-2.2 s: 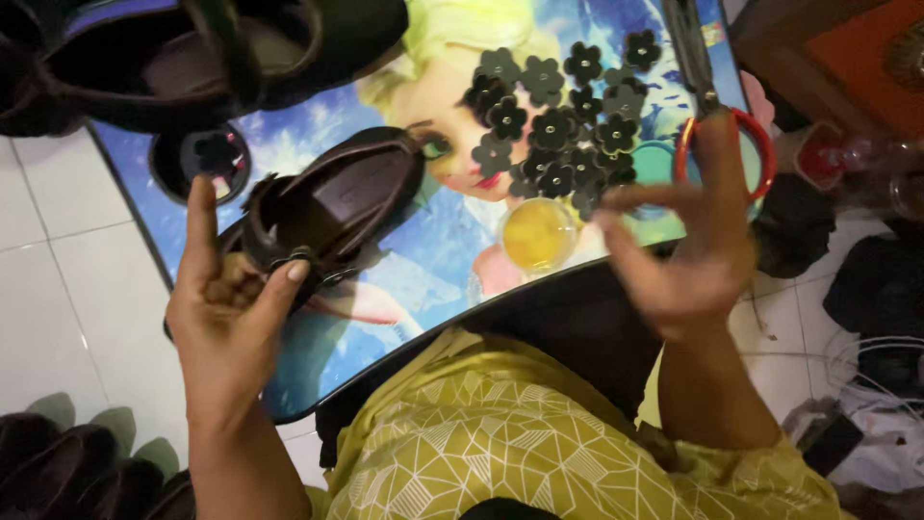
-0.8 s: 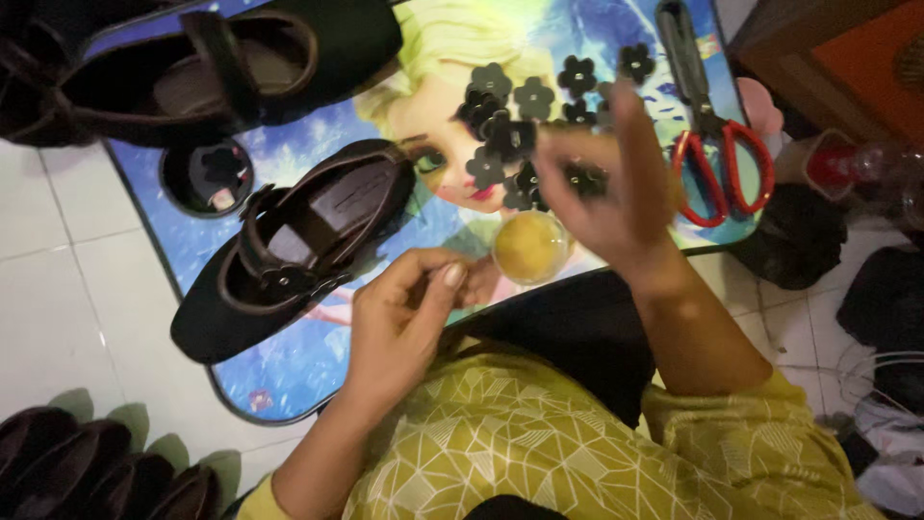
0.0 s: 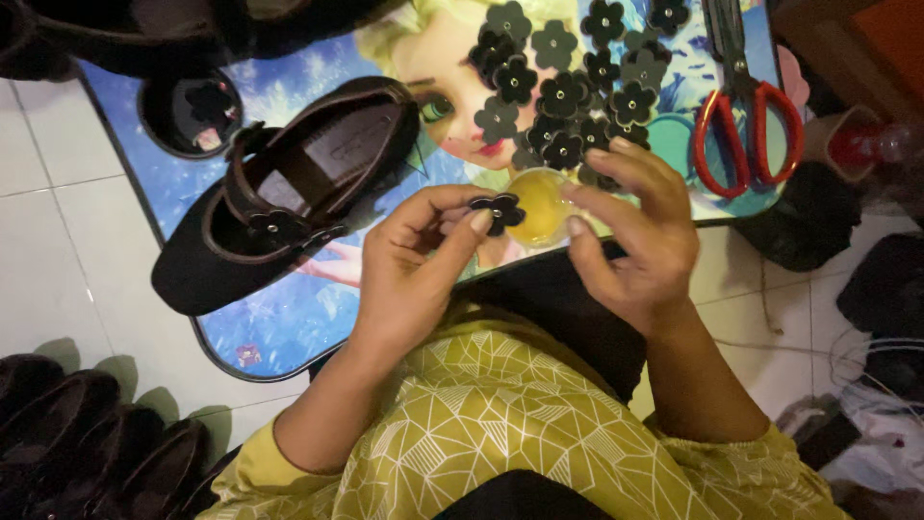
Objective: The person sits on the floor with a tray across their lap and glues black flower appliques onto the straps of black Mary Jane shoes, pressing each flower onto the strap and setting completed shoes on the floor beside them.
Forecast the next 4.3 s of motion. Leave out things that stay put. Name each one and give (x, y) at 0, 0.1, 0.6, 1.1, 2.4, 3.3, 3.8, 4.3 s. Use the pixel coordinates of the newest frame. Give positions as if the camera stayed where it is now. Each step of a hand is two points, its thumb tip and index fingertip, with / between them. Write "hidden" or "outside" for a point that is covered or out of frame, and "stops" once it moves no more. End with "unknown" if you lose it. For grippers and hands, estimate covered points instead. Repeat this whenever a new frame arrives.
black flower applique: (498, 214) (481, 211) (461, 235) (460, 224) (490, 246) (458, 238) (468, 243) (476, 249)
left hand: (479, 218)/(485, 194) (469, 222)/(475, 202) (448, 241)/(442, 200) (445, 234)/(434, 183) (461, 262)/(444, 179) (426, 252)/(409, 180) (440, 260)/(425, 187) (448, 261)/(437, 189)
right hand: (574, 221)/(576, 188) (551, 237)/(552, 208) (511, 261)/(532, 216) (516, 276)/(554, 252) (533, 270)/(508, 253) (515, 261)/(532, 236) (500, 265)/(547, 247) (510, 284)/(494, 244)

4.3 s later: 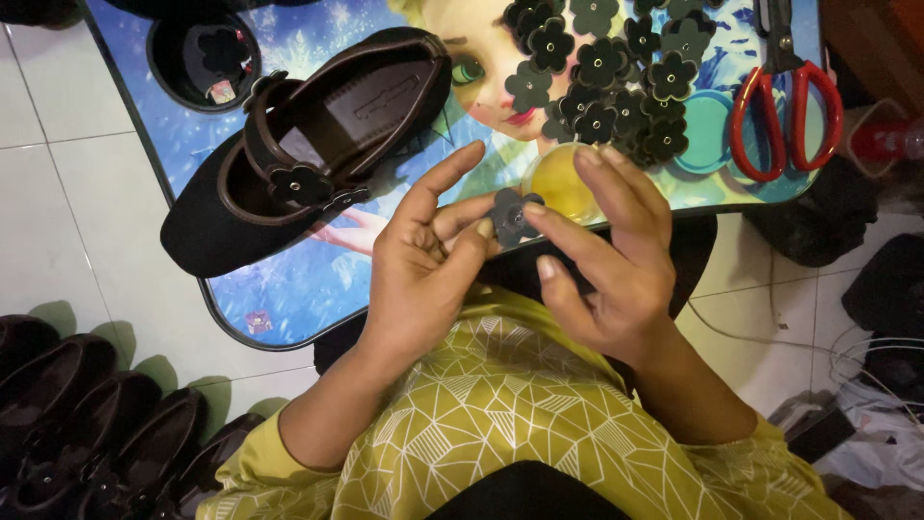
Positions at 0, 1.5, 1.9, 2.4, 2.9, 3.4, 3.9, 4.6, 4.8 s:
black Mary Jane shoe: (303, 152) (303, 152) (308, 132) (327, 175) (337, 179) (339, 181) (340, 180) (332, 161) (336, 165)
black flower applique: (515, 217) (417, 255) (362, 187) (359, 218) (367, 218) (367, 220) (360, 222) (353, 227) (354, 229)
left hand: (485, 228)/(475, 150) (369, 261)/(372, 188) (247, 132)/(194, 81) (305, 222)/(263, 146) (343, 230)/(281, 150) (355, 231)/(277, 150) (351, 224)/(286, 157) (312, 180)/(274, 112) (318, 190)/(253, 112)
right hand: (551, 255)/(539, 209) (462, 240)/(446, 223) (404, 186)/(388, 82) (395, 209)/(376, 121) (400, 212)/(391, 131) (398, 214)/(388, 135) (388, 218)/(376, 139) (362, 239)/(355, 102) (369, 247)/(364, 122)

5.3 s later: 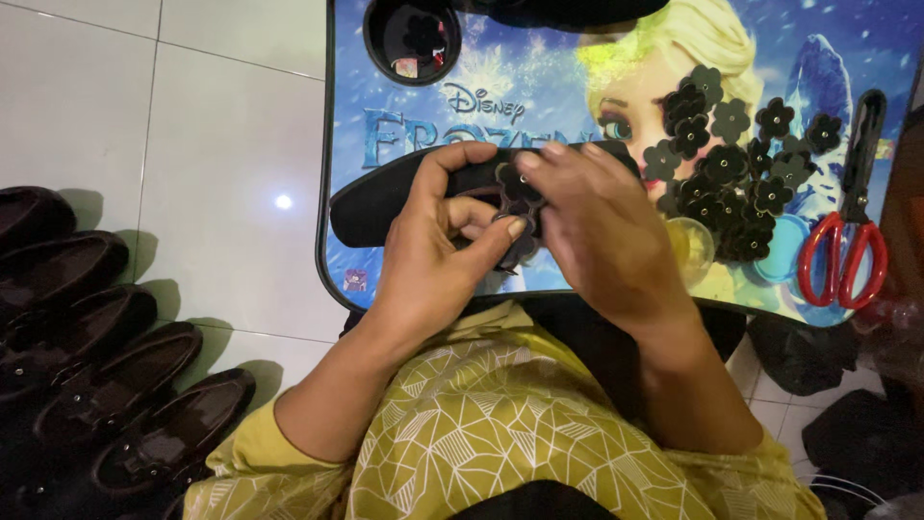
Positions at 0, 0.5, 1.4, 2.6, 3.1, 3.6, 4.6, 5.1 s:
black Mary Jane shoe: (488, 191) (489, 180) (493, 190) (492, 173) (499, 191) (439, 218) outside outside
black flower applique: (517, 251) (495, 246) (461, 230) hidden (465, 227) (416, 287) (78, 417) outside
left hand: (518, 230)/(485, 156) (522, 204)/(507, 101) (443, 231)/(398, 170) (472, 281)/(402, 203) (483, 278)/(405, 201) (314, 183)/(272, 119) outside outside
right hand: (555, 211)/(539, 166) (535, 166)/(543, 93) (531, 170)/(530, 114) (475, 226)/(567, 120) (558, 192)/(637, 91) (514, 204)/(493, 180) (362, 254)/(358, 170) (364, 245)/(345, 191)

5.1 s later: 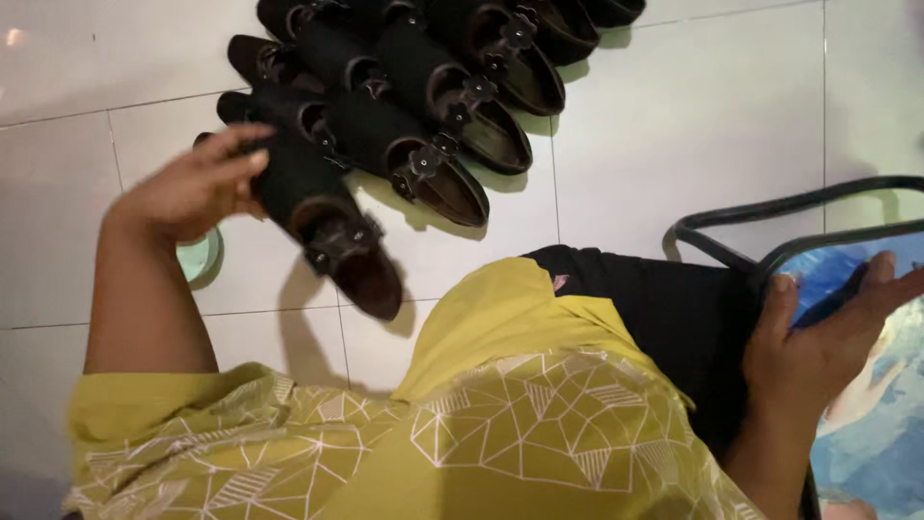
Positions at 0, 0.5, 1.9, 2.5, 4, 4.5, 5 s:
black Mary Jane shoe: (318, 214) (287, 188) hidden hidden hidden hidden hidden
black flower applique: (321, 257) (304, 215) hidden hidden hidden hidden hidden
black flower applique: hidden hidden hidden hidden hidden outside (842, 498)
left hand: (269, 156)/(281, 133) (223, 145)/(231, 126) outside outside outside outside (831, 492)/(858, 493)
right hand: (780, 288)/outside (782, 293)/outside (805, 351)/outside outside outside outside outside

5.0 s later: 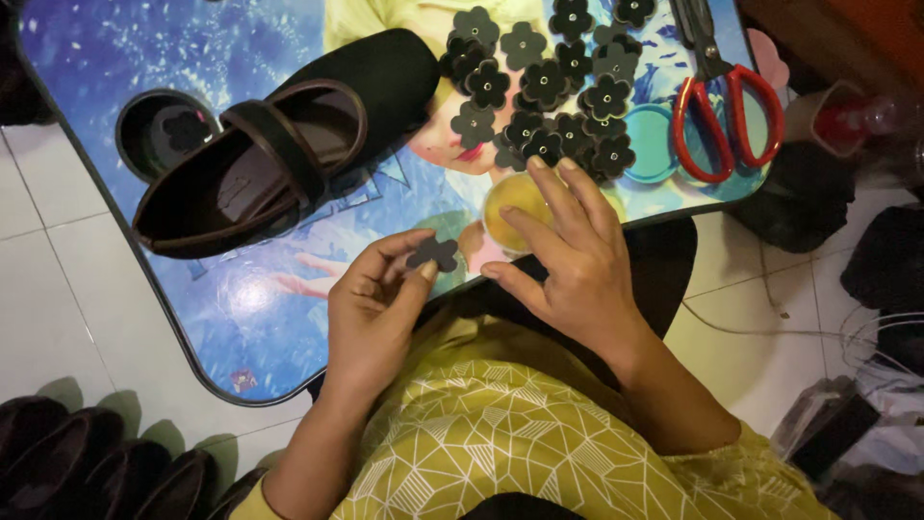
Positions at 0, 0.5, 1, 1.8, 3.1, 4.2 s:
black Mary Jane shoe: (286, 147) (286, 147) (286, 147) (286, 147) (286, 147) (304, 206)
black flower applique: (433, 256) (435, 256) (476, 262) (481, 279) (452, 296) (335, 298)
left hand: (427, 271)/(426, 238) (427, 271)/(426, 242) (454, 279)/(456, 229) (456, 290)/(429, 213) (424, 304)/(405, 223) (299, 286)/(293, 277)
right hand: (489, 267)/(509, 212) (509, 274)/(545, 245) (522, 314)/(521, 276) (522, 294)/(495, 281) (486, 280)/(487, 270) (366, 286)/(354, 172)

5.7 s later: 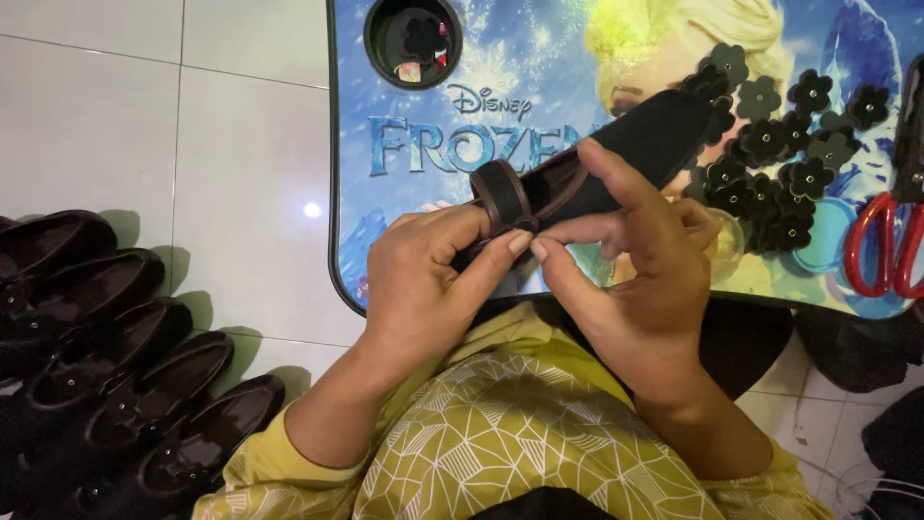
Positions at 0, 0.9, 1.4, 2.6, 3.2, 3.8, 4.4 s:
black Mary Jane shoe: (549, 191) (509, 158) (516, 169) (475, 122) (485, 143) stops
black flower applique: (525, 234) hidden hidden (542, 59) (521, 82) stops
black flower applique: hidden hidden hidden hidden (832, 107) (600, 248) (583, 254)
left hand: (523, 238)/(498, 242) (537, 208)/(499, 223) (544, 216)/(509, 240) (407, 86)/(463, 96) (500, 216)/(463, 169) (605, 255)/(608, 243) (583, 263)/(585, 230)
right hand: (540, 248)/(588, 148) (596, 299)/(710, 216) (626, 322)/(733, 253) (720, 109)/outside (799, 93)/(914, 16) (686, 293)/(744, 254) (660, 293)/(705, 267)

